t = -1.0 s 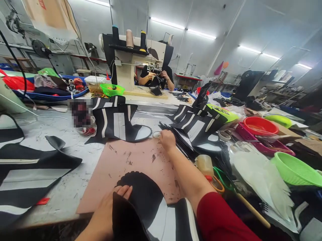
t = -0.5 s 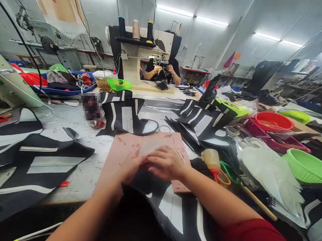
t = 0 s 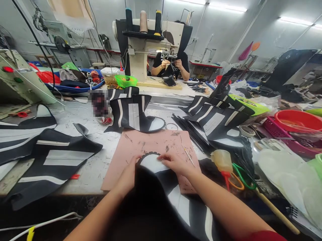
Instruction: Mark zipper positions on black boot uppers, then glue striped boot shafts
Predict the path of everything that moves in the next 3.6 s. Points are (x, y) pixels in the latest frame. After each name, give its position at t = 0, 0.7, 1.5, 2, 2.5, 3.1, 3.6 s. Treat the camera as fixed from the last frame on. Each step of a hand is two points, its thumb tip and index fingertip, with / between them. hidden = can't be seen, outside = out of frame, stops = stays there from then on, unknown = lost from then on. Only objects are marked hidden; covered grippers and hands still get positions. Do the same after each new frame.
black boot upper with white stripes: (171, 201) (168, 200) (146, 183) (139, 156) (141, 151) (140, 154) (138, 155)
translucent white toe piece: (152, 163) (153, 164) (161, 169) (159, 184) (149, 182) (138, 180) (138, 180)
glue bottle with red nozzle: (222, 163) (222, 163) (222, 163) (222, 163) (223, 159) (237, 149) (183, 136)
left hand: (145, 169)/(143, 158) (144, 169)/(147, 165) (135, 159)/(138, 154) (156, 170)/(161, 162) (159, 165)/(155, 159) (147, 177)/(163, 151) (145, 178)/(163, 151)
right hand: (163, 162)/(157, 161) (163, 162)/(158, 160) (152, 157)/(144, 149) (173, 190)/(167, 174) (216, 153)/(225, 155) (244, 151)/(231, 146) (181, 137)/(188, 133)

